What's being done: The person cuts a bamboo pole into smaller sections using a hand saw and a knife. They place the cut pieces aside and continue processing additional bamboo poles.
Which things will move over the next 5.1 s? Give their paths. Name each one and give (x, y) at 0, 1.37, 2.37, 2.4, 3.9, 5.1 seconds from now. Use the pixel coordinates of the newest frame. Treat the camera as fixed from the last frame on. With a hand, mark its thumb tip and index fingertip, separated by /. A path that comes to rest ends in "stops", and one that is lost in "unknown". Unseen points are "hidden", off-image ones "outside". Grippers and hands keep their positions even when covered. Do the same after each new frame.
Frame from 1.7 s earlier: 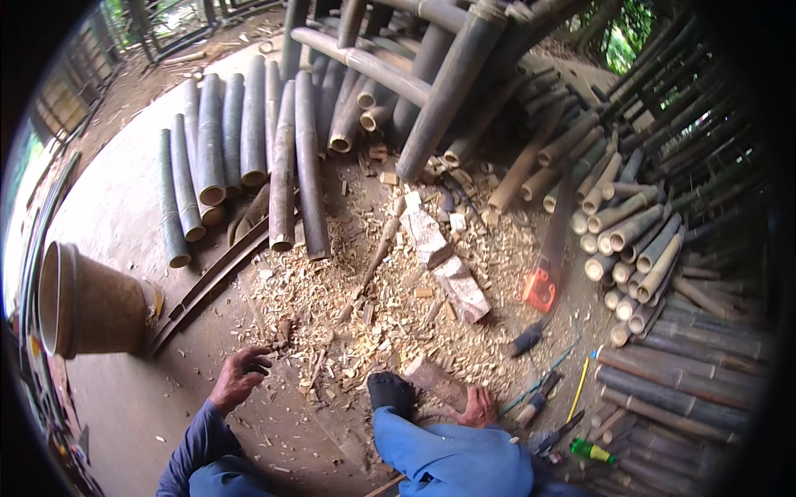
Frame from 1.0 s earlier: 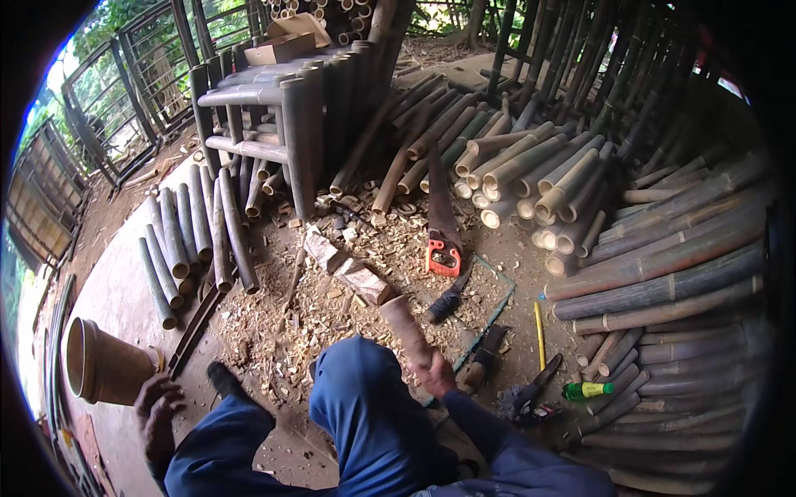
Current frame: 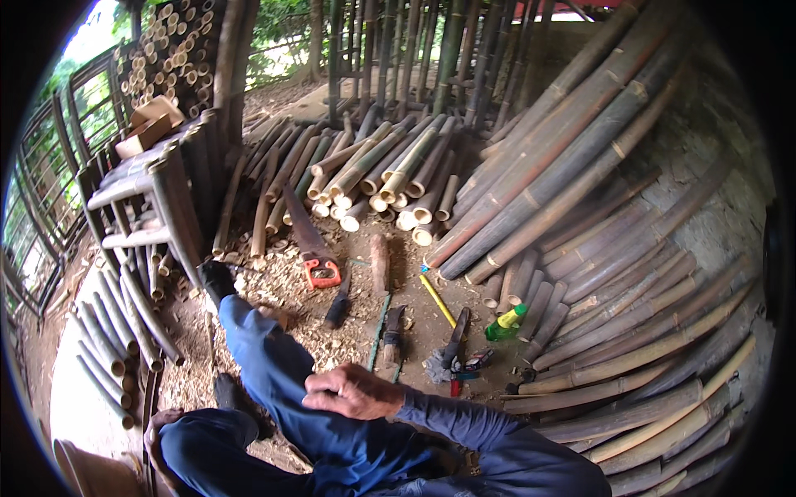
left hand: (270, 406)/(262, 397) (244, 396)/(237, 396) (152, 433)/(147, 442) (155, 438)/(149, 447) (191, 393)/(198, 373) (205, 434)/(209, 440)
right hand: (306, 402)/(322, 395) (381, 430)/(389, 429) (413, 358)/(414, 365) (416, 354)/(418, 363) (376, 357)/(352, 365) (423, 212)/(443, 214)

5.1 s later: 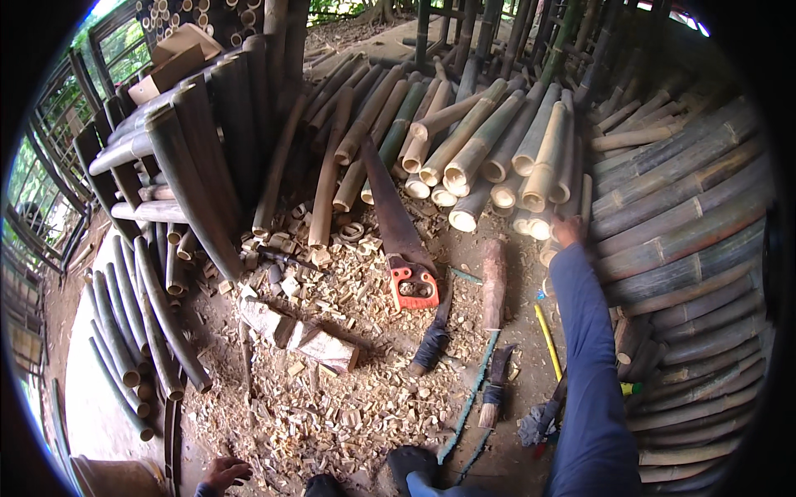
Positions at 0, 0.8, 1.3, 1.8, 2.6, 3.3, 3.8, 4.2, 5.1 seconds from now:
thick grey bamboo pole: hidden (530, 302) (262, 368) (288, 412) (291, 424) (282, 423) (287, 430) stops
notched wooden block: (297, 335) (297, 335) (297, 335) (324, 383) (332, 398) stops
hand saw with orange handle: (399, 234) (399, 234) (399, 234) (399, 234) (400, 241) (383, 456) (373, 472) (357, 473) (361, 468)
left hand: (241, 461)/(245, 462) (330, 419)/(340, 391) (278, 404)/(269, 381) (280, 449)/(263, 418) (294, 448)/(274, 417) (356, 386)/(327, 355) (352, 377)/(337, 367) stops
right hand: (549, 213)/(567, 219) (474, 445)/(484, 407) (358, 367)/(374, 329) (358, 432)/(375, 402) (409, 276)/(421, 263) (468, 481)/(459, 446) (451, 495)/(448, 462) outside/(440, 476) outside/(456, 469)

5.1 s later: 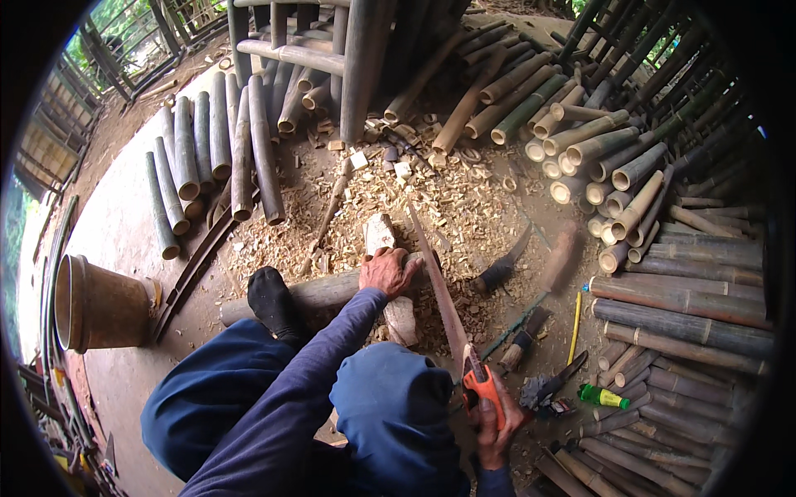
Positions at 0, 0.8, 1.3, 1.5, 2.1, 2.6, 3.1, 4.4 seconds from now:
hand saw with orange handle: (450, 317) (444, 327) (434, 267) (436, 312) (441, 273) (425, 256) (427, 292) (440, 336)
left hand: (421, 261)/(405, 255) (420, 263)/(403, 255) (422, 284)/(406, 255) (407, 290)/(400, 254) (413, 280)/(409, 255) (406, 268)/(405, 253) (403, 265)/(399, 250) (388, 272)/(382, 247)
right hand: (488, 400)/(491, 372) (473, 393)/(475, 369) (454, 332)/(457, 309) (456, 382)/(461, 361) (463, 348)/(470, 323) (454, 310)/(458, 288) (457, 341)/(456, 322) (472, 411)/(473, 384)

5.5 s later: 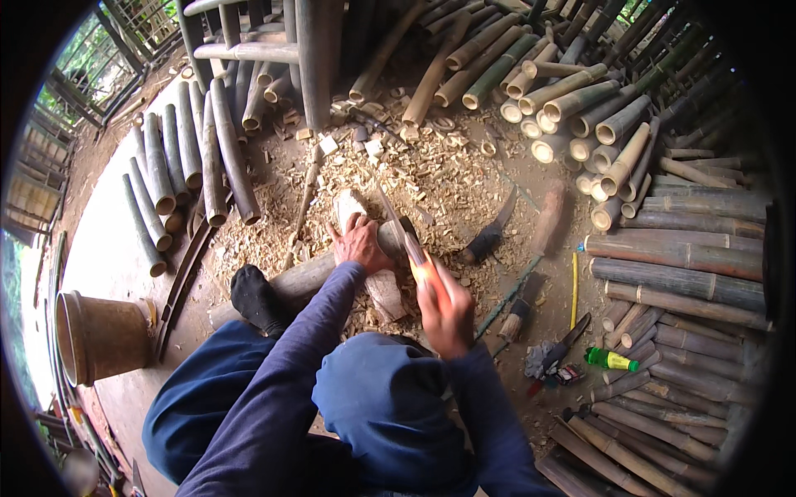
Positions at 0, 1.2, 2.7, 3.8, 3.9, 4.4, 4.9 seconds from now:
thick grey bamboo pole: (318, 271) (311, 265) (297, 272) (309, 271) (316, 270) (309, 274) (306, 276)
hand saw with orange handle: (408, 242) (415, 237) (418, 309) (414, 262) (408, 224) (408, 249) (425, 293)
left hand: (392, 264)/(376, 230) (387, 251)/(374, 225) (379, 254)/(359, 221) (392, 264)/(371, 231) (400, 264)/(382, 232) (390, 265)/(374, 229) (387, 263)/(372, 230)
right hand: (426, 282)/(427, 262) (416, 293)/(429, 270) (445, 383)/(450, 353) (430, 320)/(437, 296) (414, 267)/(423, 244) (422, 292)/(424, 271) (444, 344)/(448, 316)

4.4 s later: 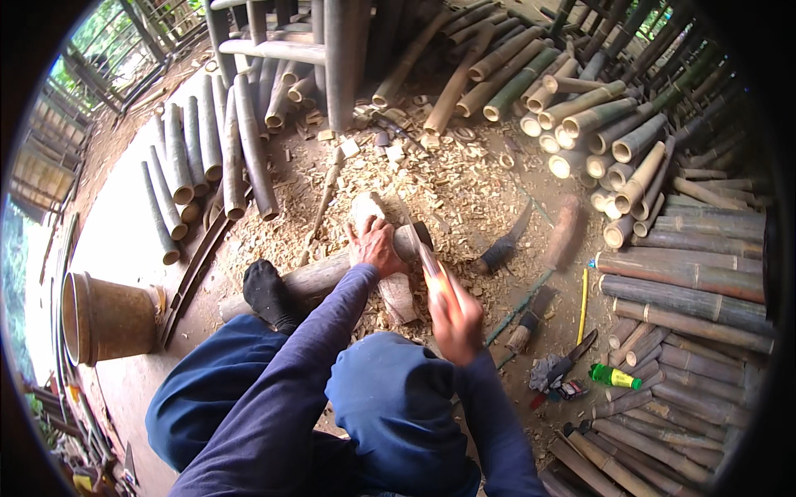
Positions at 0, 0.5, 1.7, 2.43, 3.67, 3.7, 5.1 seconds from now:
hand saw with orange handle: (425, 255) (439, 299) (419, 242) (448, 333) (439, 301) (444, 320) (448, 322)
left hand: (406, 270)/(392, 234) (402, 269)/(390, 235) (404, 257)/(395, 231) (395, 252)/(389, 232) (395, 255)/(385, 231) (391, 257)/(379, 232) (400, 264)/(384, 231)
right hand: (436, 298)/(439, 278) (454, 350)/(460, 323) (427, 283)/(434, 283) (467, 390)/(471, 367) (453, 354)/(458, 335) (462, 381)/(468, 356) (470, 385)/(468, 367)

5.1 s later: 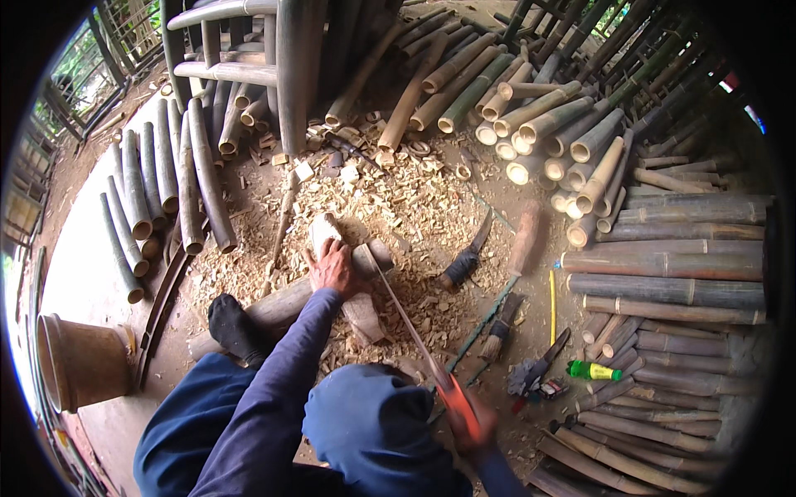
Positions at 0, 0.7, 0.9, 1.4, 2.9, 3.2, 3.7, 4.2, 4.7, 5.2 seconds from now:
hand saw with orange handle: (422, 345) (419, 308) (408, 323) (425, 345) (420, 345) (399, 306) (407, 328) (420, 342) (423, 350) (426, 349)
left hand: (367, 287)/(348, 254) (366, 282)/(351, 247) (358, 269)/(346, 243) (368, 286)/(347, 249) (361, 283)/(340, 251) (345, 260)/(340, 246) (366, 278)/(340, 248) stops
right hand: (450, 405)/(446, 388) (431, 358)/(431, 347) (432, 382)/(434, 367) (454, 402)/(452, 381) (453, 404)/(451, 381) (422, 362)/(425, 349) (434, 391)/(435, 373) (447, 402)/(449, 379) (454, 415)/(455, 387) (450, 408)/(456, 384)

